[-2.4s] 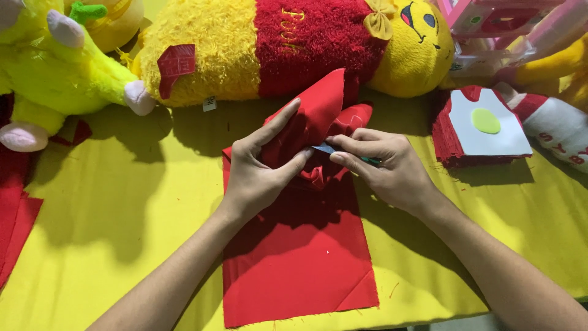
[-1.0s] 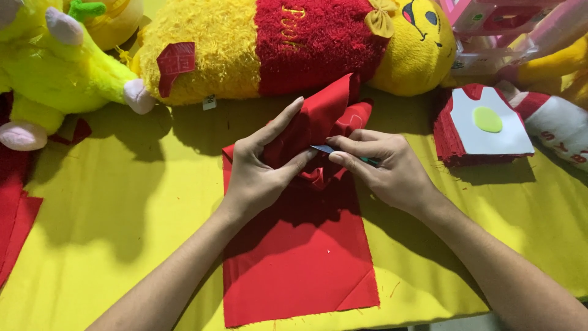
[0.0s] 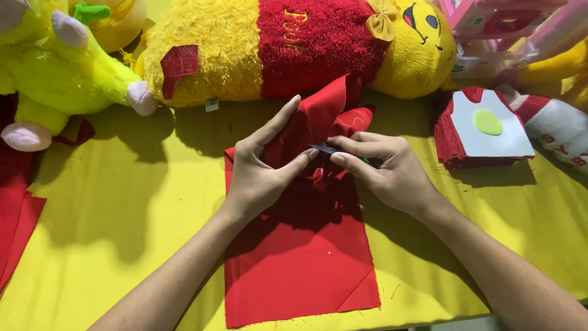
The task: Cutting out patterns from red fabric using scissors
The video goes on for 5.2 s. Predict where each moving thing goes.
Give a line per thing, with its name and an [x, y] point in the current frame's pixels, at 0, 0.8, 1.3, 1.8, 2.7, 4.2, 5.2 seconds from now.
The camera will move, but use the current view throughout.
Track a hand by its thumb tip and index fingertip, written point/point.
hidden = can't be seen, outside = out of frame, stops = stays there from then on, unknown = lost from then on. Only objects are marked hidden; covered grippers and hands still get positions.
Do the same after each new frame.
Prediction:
green-handled thread snips: [345, 154] [357, 147] [349, 150] [343, 157] [350, 156] [340, 152] [343, 156]
left hand: [311, 159]/[297, 99] [309, 153]/[295, 97] [308, 155]/[254, 75] [287, 134]/[285, 110] [302, 146]/[287, 107] [309, 151]/[291, 108] [307, 160]/[309, 115]
right hand: [340, 161]/[329, 145] [333, 154]/[331, 143] [338, 164]/[336, 160] [341, 160]/[333, 142] [338, 155]/[328, 144] [333, 157]/[322, 141] [338, 160]/[330, 147]

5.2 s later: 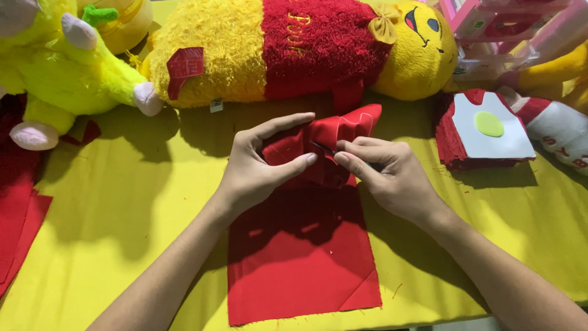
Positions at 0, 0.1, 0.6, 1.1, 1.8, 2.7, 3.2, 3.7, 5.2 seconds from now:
green-handled thread snips: [345, 157] [345, 157] [346, 156] [345, 155] [345, 161] [351, 150] [352, 154] [352, 153] [347, 174]
left hand: [310, 162]/[312, 117] [310, 162]/[313, 118] [314, 164]/[315, 119] [312, 165]/[315, 120] [317, 173]/[318, 126] [322, 159]/[316, 123] [318, 164]/[316, 122] [320, 166]/[316, 119] [302, 196]/[322, 152]
right hand: [341, 161]/[333, 149] [340, 161]/[333, 153] [342, 159]/[346, 178] [341, 157]/[347, 181] [339, 159]/[334, 181] [347, 148]/[333, 158] [346, 151]/[345, 176] [347, 152]/[342, 172] [341, 177]/[354, 200]

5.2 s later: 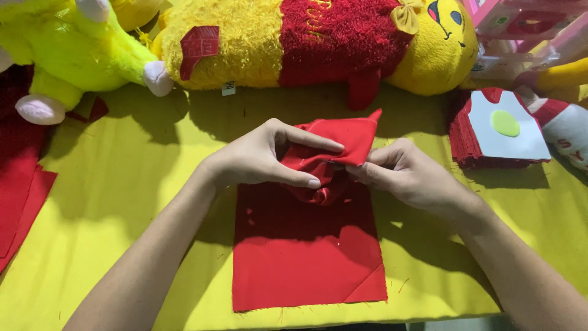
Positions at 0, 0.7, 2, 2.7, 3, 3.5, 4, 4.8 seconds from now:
green-handled thread snips: [360, 168] [355, 178] [353, 184] [352, 182] [353, 179] [367, 135] [355, 151] [356, 154]
left hand: [314, 188]/[336, 144] [306, 197]/[334, 162] [303, 202]/[341, 172] [306, 203]/[345, 169] [309, 198]/[350, 162] [309, 152]/[321, 90] [314, 146]/[328, 99] [313, 151]/[321, 122]
right hand: [353, 171]/[366, 195] [357, 185]/[356, 202] [349, 188]/[351, 208] [348, 187]/[338, 199] [348, 185]/[341, 197] [373, 147]/[356, 134] [349, 155]/[339, 141] [350, 157]/[340, 146]

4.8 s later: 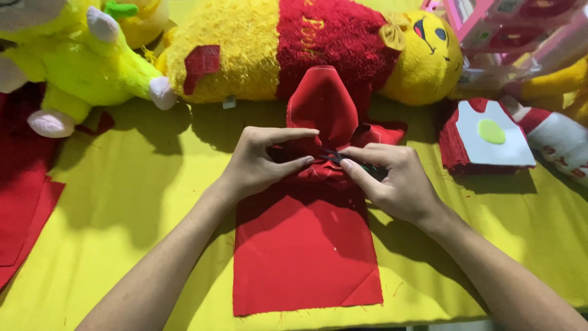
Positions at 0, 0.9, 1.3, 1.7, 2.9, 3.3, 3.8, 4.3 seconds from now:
left hand: [311, 160]/[317, 132] [313, 164]/[315, 127] [311, 162]/[313, 123] [316, 165]/[318, 127] [322, 177]/[326, 129] [318, 177]/[325, 132] stops
right hand: [346, 165]/[337, 155] [345, 166]/[335, 153] [348, 164]/[337, 151] [348, 166]/[338, 157] [347, 169]/[338, 170] [350, 169]/[341, 170] [352, 171]/[344, 172] [350, 171]/[350, 181]

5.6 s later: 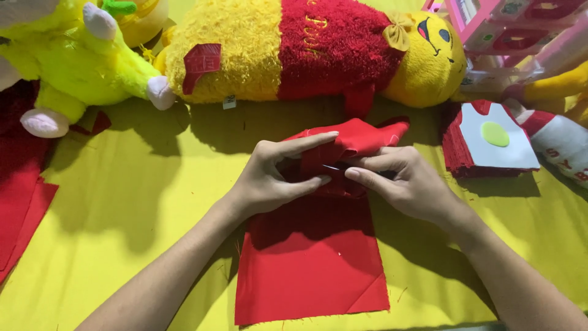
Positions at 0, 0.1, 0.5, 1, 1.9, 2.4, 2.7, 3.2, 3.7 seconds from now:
green-handled thread snips: [358, 171] [359, 170] [356, 170] [356, 170] [359, 165] [371, 157] [375, 153] [376, 171] [376, 164]
left hand: [326, 180]/[333, 133] [326, 180]/[334, 132] [325, 181]/[333, 132] [329, 181]/[338, 130] [327, 162]/[312, 95] [305, 136]/[255, 73] [323, 152]/[297, 89] [311, 145]/[314, 134] [325, 151]/[318, 113]
right hand: [356, 177]/[356, 187] [355, 175]/[354, 185] [353, 175]/[349, 183] [355, 176]/[347, 178] [342, 177]/[342, 144] [371, 168]/[357, 153] [374, 167]/[362, 145] [368, 182]/[359, 158] [361, 168]/[356, 164]

